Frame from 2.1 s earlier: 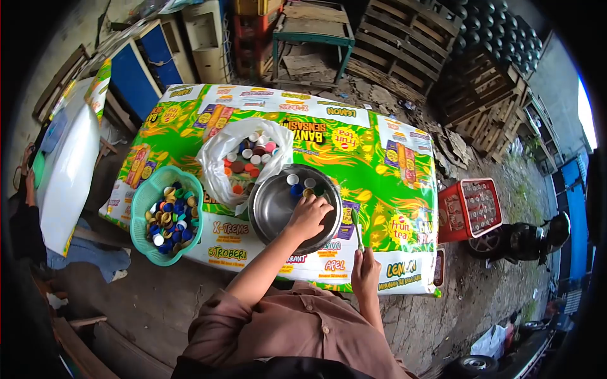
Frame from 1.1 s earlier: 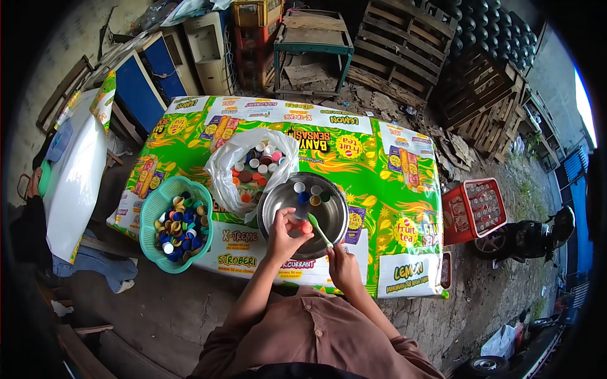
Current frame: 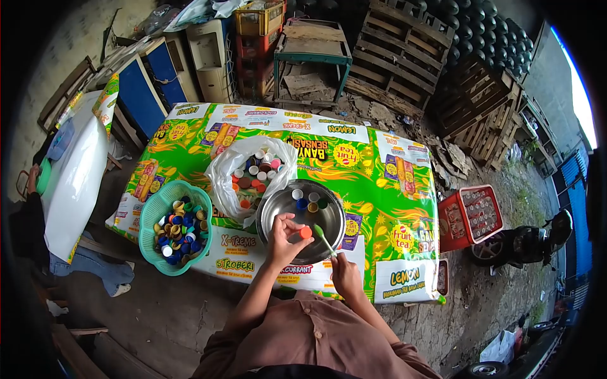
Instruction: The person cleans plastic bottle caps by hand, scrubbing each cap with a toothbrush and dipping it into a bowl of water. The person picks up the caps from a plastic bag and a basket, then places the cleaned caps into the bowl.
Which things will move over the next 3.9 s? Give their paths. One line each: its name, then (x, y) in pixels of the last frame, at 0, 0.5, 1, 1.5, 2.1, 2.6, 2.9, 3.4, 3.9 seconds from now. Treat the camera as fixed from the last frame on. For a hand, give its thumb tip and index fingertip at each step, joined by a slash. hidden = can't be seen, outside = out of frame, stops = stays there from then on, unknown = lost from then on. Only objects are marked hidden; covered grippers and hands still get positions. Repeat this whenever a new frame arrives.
green and white toothbrush: (327, 244) (326, 235) (330, 240) (322, 240) (313, 243) (317, 237) (321, 237) (325, 229) (340, 236)
orange bottle cap: (305, 232) (305, 233) (302, 231) (308, 237) (296, 232) (296, 228) (295, 228) (276, 223) hidden
left hand: (312, 239)/(294, 216) (312, 239)/(293, 216) (308, 234)/(297, 217) (303, 233)/(310, 227) (291, 228)/(297, 227) (291, 227)/(296, 223) (295, 230)/(299, 224) (281, 227)/(280, 218) (193, 227)/(175, 211)
right hand: (331, 262)/(336, 264) (334, 252)/(339, 256) (335, 256)/(340, 261) (327, 257)/(333, 259) (320, 257)/(326, 262) (320, 254)/(324, 262) (325, 253)/(327, 260) (329, 244)/(333, 250) (343, 251)/(345, 254)

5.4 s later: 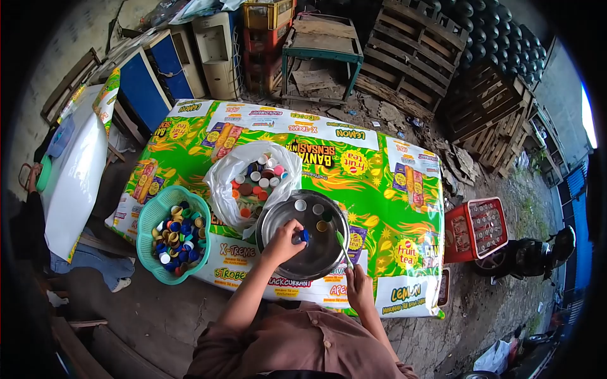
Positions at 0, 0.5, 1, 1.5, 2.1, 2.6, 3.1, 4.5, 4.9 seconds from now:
green and white toothbrush: (345, 252) (333, 242) (332, 249) (330, 248) (322, 257) (330, 253) (327, 260) (324, 256) (338, 249)
blue bottle cap: (303, 236) (310, 239) (307, 238) (311, 242) (307, 241) (308, 244) (304, 248) (297, 248) (193, 243)
left hand: (304, 242)/(302, 229) (314, 247)/(300, 224) (314, 246)/(298, 224) (317, 249)/(301, 226) (314, 249)/(299, 225) (312, 248)/(314, 239) (297, 248)/(306, 239) (287, 243)/(301, 246) (196, 247)/(193, 240)
right hand: (349, 270)/(350, 274) (338, 259)/(342, 261) (334, 268)/(338, 269) (333, 266)/(339, 267) (330, 276)/(335, 274) (334, 270)/(338, 274) (330, 279)/(334, 284) (324, 276)/(328, 283) (339, 268)/(341, 274)

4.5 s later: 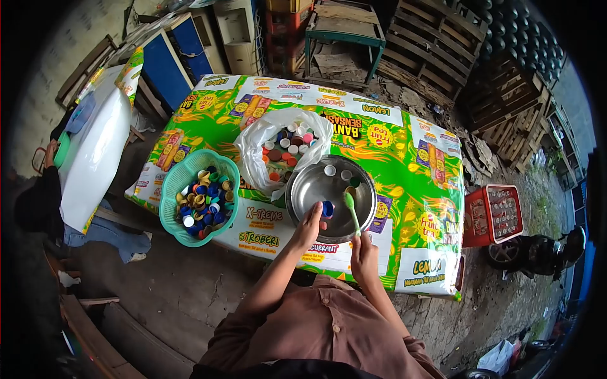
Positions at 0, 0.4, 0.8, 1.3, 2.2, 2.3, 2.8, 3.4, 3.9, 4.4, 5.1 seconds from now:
green and white toothbrush: (354, 216) (368, 210) (377, 216) (387, 223) (370, 220) (370, 219) (357, 208) (344, 220) (351, 217) (357, 209) (347, 213)
blue bottle cap: (326, 209) (222, 199) hidden hidden hidden hidden hidden hidden hidden hidden hidden
white bottle cap: (330, 171) (330, 171) (330, 171) (331, 169) (333, 207) (336, 207) (339, 206) (336, 197) (335, 196) (340, 201) (336, 196)
left hand: (318, 203)/(330, 208) (226, 201)/(223, 196) (259, 186)/(246, 168) (331, 182)/(331, 174) (329, 208)/(327, 206) (334, 208)/(330, 206) (333, 207)/(335, 207) (329, 201)/(331, 200) (327, 200)/(330, 200) (333, 201)/(335, 202) (331, 198)/(336, 194)
right hand: (354, 237)/(356, 244) (369, 229)/(370, 235) (379, 231)/(379, 241) (386, 240)/(388, 248) (372, 237)/(376, 244) (373, 238)/(375, 244) (361, 228)/(363, 233) (350, 237)/(353, 241) (354, 236)/(358, 240) (361, 226)/(364, 232) (354, 231)/(357, 238)

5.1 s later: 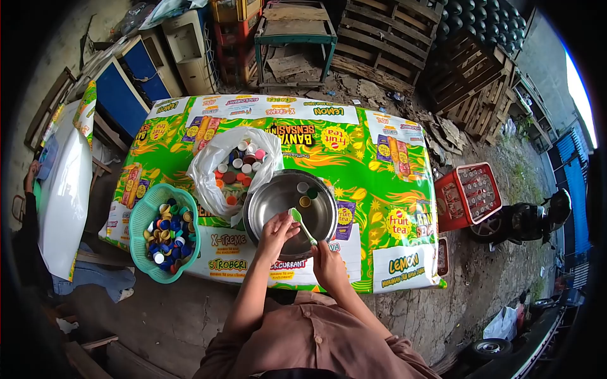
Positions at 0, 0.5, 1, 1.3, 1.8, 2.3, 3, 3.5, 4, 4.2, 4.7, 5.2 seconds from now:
green and white toothbrush: (305, 229) (298, 235) (309, 233) (316, 228) (317, 227) (322, 225) (327, 230) (319, 230) (347, 232) (350, 233) (340, 234) (302, 231)
white bottle cap: (292, 213) (286, 220) (293, 219) (297, 221) (297, 220) (302, 226) (302, 219) (170, 238) stops
gold bottle cap: (304, 202) (304, 202) (304, 202) (304, 202) (304, 202) (304, 202) (304, 202) (304, 202) (303, 209) (303, 211) (302, 218) (291, 226)
left hand: (287, 216)/(293, 211) (277, 212)/(294, 224) (281, 213)/(298, 219) (287, 219)/(295, 216) (293, 227)/(293, 215) (296, 231)/(300, 225) (296, 232)/(296, 220) (180, 245)/(152, 229) (307, 207)/(307, 203) (304, 210)/(303, 208) (298, 219)/(297, 212) (288, 224)/(287, 219)
right hand: (315, 247)/(320, 253) (309, 251)/(315, 254) (318, 250)/(320, 254) (321, 246)/(324, 253) (323, 246)/(324, 253) (328, 243)/(330, 246) (334, 251)/(338, 257) (329, 247)/(331, 251) (352, 252)/(353, 258) (353, 252)/(355, 258) (346, 251)/(344, 257) (313, 249)/(317, 253)

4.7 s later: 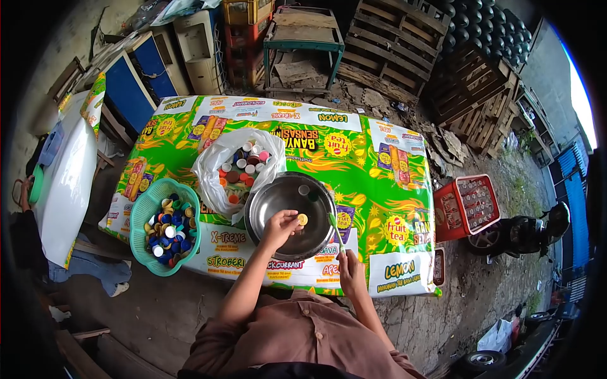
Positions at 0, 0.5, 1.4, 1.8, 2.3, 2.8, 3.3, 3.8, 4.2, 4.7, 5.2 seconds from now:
green and white toothbrush: (339, 236) (302, 231) (315, 224) (310, 229) (311, 221) (306, 225) (309, 232) (313, 225) (307, 224) (308, 220) (330, 219)
gold bottle cap: (302, 220) (291, 227) (296, 219) (292, 217) (290, 216) (286, 220) (291, 221) (293, 221) (285, 211) (292, 215) (286, 185)
left hand: (298, 220)/(297, 214) (289, 224)/(287, 219) (290, 220)/(295, 214) (287, 218)/(289, 209) (283, 216)/(289, 209) (278, 213)/(292, 218) (283, 212)/(296, 225) (283, 211)/(299, 220) (285, 214)/(287, 207) (287, 217)/(292, 210) (285, 193)/(284, 177)
right hand: (343, 253)/(341, 260) (311, 249)/(315, 254) (322, 244)/(326, 250) (317, 246)/(319, 256) (319, 240)/(323, 246) (311, 245)/(317, 247) (319, 250)/(326, 250) (319, 245)/(326, 246) (313, 241)/(318, 245) (315, 239)/(320, 244) (335, 237)/(339, 242)

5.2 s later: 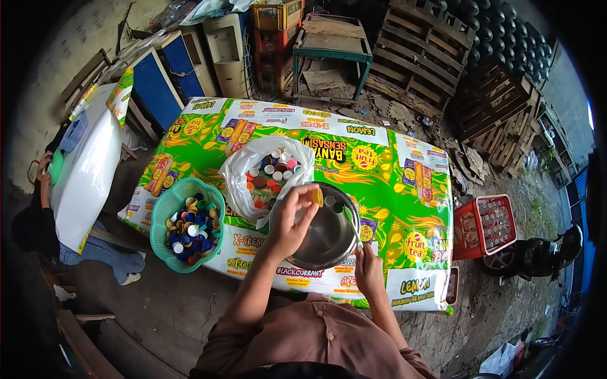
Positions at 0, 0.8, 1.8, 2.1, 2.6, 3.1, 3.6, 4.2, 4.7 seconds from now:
green and white toothbrush: (355, 231) (345, 235) (342, 246) (358, 253) (357, 253) (355, 251) (340, 234) (327, 249) (333, 243)
gold bottle cap: (317, 196) (324, 229) hidden hidden hidden hidden hidden hidden hidden
green bottle cap: (338, 208) (338, 208) (338, 208) (334, 218) (328, 236) (331, 232) (323, 231) (317, 226) (324, 229)
left hand: (316, 204)/(315, 188) (323, 230)/(327, 225) (289, 220)/(287, 205) (336, 215)/(338, 208) (326, 235)/(325, 235) (326, 232)/(327, 233) (316, 234)/(318, 234) (310, 233)/(313, 232) (316, 235)/(319, 233)
right hand: (358, 249)/(361, 255) (350, 254)/(353, 259) (348, 266)/(353, 269) (362, 272)/(365, 276) (359, 271)/(363, 275) (359, 270)/(357, 275) (347, 251)/(348, 257) (335, 267)/(338, 270) (340, 261)/(342, 266)

